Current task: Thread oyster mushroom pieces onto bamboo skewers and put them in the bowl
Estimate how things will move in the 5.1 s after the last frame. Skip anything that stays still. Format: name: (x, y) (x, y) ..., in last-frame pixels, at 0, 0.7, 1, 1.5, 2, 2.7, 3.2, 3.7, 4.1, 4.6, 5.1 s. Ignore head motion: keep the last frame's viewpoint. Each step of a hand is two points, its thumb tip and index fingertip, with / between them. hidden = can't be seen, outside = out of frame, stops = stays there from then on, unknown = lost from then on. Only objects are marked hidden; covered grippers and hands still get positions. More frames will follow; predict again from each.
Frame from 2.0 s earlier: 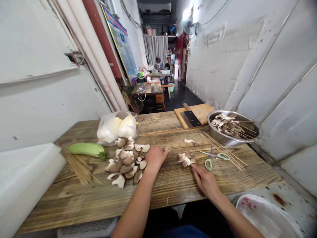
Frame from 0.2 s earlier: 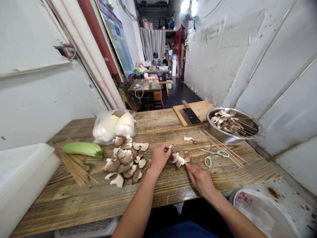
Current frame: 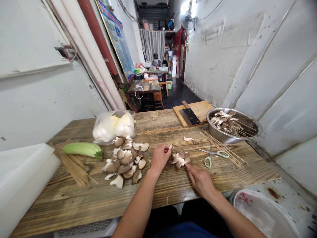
bamboo skewer with mushroom pieces: (181, 159) (181, 159) (181, 158) (182, 158) (182, 157) (182, 158) (189, 155) (211, 154) (197, 153) (179, 157) (180, 157)
pale oyster mushroom strip: (188, 139) (188, 139) (188, 139) (188, 139) (188, 139) (188, 139) (188, 139) (189, 138) (171, 142) (162, 141) (160, 146)
left hand: (171, 149)/(171, 150) (170, 149)/(171, 150) (170, 148)/(171, 150) (172, 150)/(174, 150) (172, 146)/(173, 145) (178, 150)/(178, 150) (175, 146)/(175, 144) (191, 140)/(191, 139) (173, 141)/(171, 139) (165, 143)/(161, 138) (167, 146)/(164, 145)
right hand: (190, 170)/(184, 165) (190, 170)/(184, 164) (190, 170)/(184, 164) (191, 169)/(185, 164) (191, 169)/(185, 162) (191, 170)/(185, 163) (198, 168)/(192, 161) (219, 169)/(214, 161) (206, 167)/(199, 159) (188, 170)/(182, 163) (189, 169)/(182, 163)

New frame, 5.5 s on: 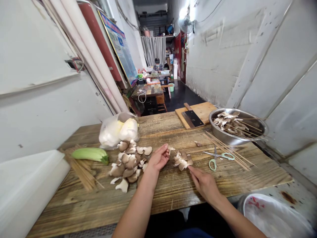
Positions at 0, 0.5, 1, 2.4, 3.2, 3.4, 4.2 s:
bamboo skewer with mushroom pieces: (183, 161) (183, 160) (183, 160) (181, 158) (181, 159) (182, 159) (219, 160)
pale oyster mushroom strip: (171, 149) (172, 148) (173, 148) (176, 152) (175, 154) (176, 154) hidden
left hand: (168, 146)/(167, 145) (167, 149)/(166, 146) (170, 150)/(169, 146) (176, 152)/(174, 148) (173, 150)/(173, 149) (172, 149)/(173, 149) (204, 144)/(201, 144)
right hand: (193, 173)/(187, 167) (193, 172)/(186, 166) (193, 172)/(187, 166) (191, 171)/(185, 164) (191, 170)/(185, 166) (193, 172)/(187, 167) (229, 176)/(224, 168)

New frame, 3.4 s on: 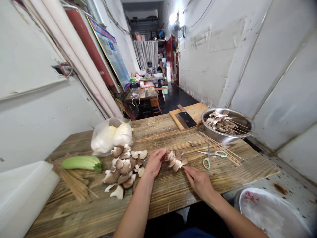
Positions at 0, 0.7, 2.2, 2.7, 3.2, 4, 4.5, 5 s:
bamboo skewer with mushroom pieces: (177, 161) (212, 158) (180, 162) (179, 163) (181, 163) (181, 169) (179, 168) (181, 166)
small brown oyster mushroom piece: (193, 144) (194, 140) (168, 155) (169, 156) (164, 156) (165, 157) (168, 160) (170, 157)
left hand: (167, 151)/(167, 151) (198, 144)/(195, 144) (167, 152)/(167, 153) (168, 154)/(168, 157) (164, 154)/(163, 155) (165, 154)/(167, 149) (167, 156)/(170, 152) (169, 154)/(170, 157)
right hand: (188, 172)/(182, 168) (222, 173)/(217, 166) (191, 174)/(186, 169) (192, 176)/(185, 170) (194, 176)/(187, 169) (195, 180)/(187, 175) (194, 180)/(186, 175) (194, 177)/(188, 172)

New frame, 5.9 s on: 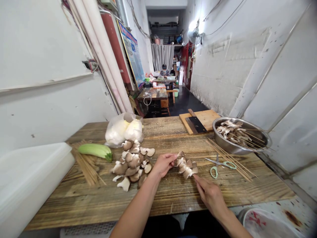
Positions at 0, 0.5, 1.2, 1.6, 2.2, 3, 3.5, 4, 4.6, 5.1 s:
bamboo skewer with mushroom pieces: (187, 167) (186, 167) (186, 168) (187, 169) (193, 161) (231, 129) hidden hidden hidden hidden
small brown oyster mushroom piece: (180, 155) (180, 155) (180, 155) (182, 158) (189, 152) hidden hidden hidden hidden hidden
broad brown oyster mushroom cap: (151, 151) (151, 151) (151, 151) (151, 151) (151, 151) (151, 151) (151, 151) (150, 153) (167, 151) (182, 149)
left hand: (179, 156)/(179, 156) (178, 156)/(177, 156) (178, 157)/(178, 157) (180, 160)/(178, 161) (170, 150)/(172, 151) (177, 159)/(178, 160) (154, 155)/(155, 150) (156, 180)/(156, 167) (178, 157)/(178, 154) (181, 150)/(183, 154)
right hand: (199, 182)/(192, 176) (198, 183)/(192, 176) (199, 183)/(192, 176) (199, 184)/(192, 177) (206, 176)/(199, 169) (238, 125)/(239, 129) (213, 132)/(213, 133) (149, 156)/(147, 150) (173, 155)/(172, 156) (183, 145)/(181, 146)

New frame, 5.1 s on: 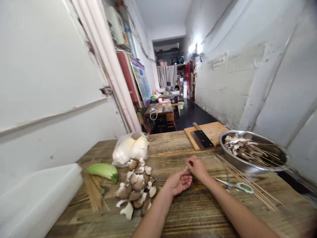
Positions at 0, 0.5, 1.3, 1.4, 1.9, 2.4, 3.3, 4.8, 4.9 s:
broad brown oyster mushroom cap: (188, 168) (181, 165) (183, 169) (183, 169) (184, 170) (184, 171) (193, 173) (187, 167) (184, 165)
left hand: (187, 169)/(189, 175) (182, 166)/(179, 161) (185, 171)/(185, 173) (185, 172)/(185, 173) (185, 175)/(187, 173) (185, 177)/(183, 177) (174, 169)/(174, 167) (183, 172)/(179, 160) (181, 171)/(176, 160)
right hand: (189, 163)/(187, 165) (186, 167)/(185, 163) (185, 172)/(186, 174) (186, 173)/(186, 175) (186, 175)/(189, 177) (186, 177)/(189, 176) (197, 165)/(199, 170) (186, 166)/(186, 168) (186, 167)/(187, 166)

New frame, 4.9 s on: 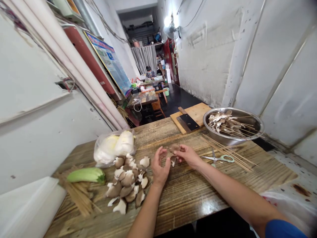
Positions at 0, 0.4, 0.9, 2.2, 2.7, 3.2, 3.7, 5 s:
broad brown oyster mushroom cap: (172, 151) (171, 155) (171, 155) (173, 159) (181, 154) (182, 156) hidden hidden
round pale oyster mushroom cap: (145, 161) (145, 161) (145, 161) (145, 161) (145, 161) (138, 160) (161, 156) (168, 158)
left hand: (170, 157)/(163, 147) (172, 156)/(170, 152) (172, 157)/(171, 154) (173, 161)/(173, 162) (171, 158)/(170, 154) (152, 158)/(146, 155) (161, 153)/(162, 152) (173, 160)/(173, 161)
right hand: (173, 152)/(175, 151) (172, 157)/(172, 156) (173, 157)/(172, 154) (174, 163)/(177, 163) (184, 150)/(187, 153) (180, 148)/(183, 145) (171, 158)/(170, 157) (172, 161)/(174, 161)

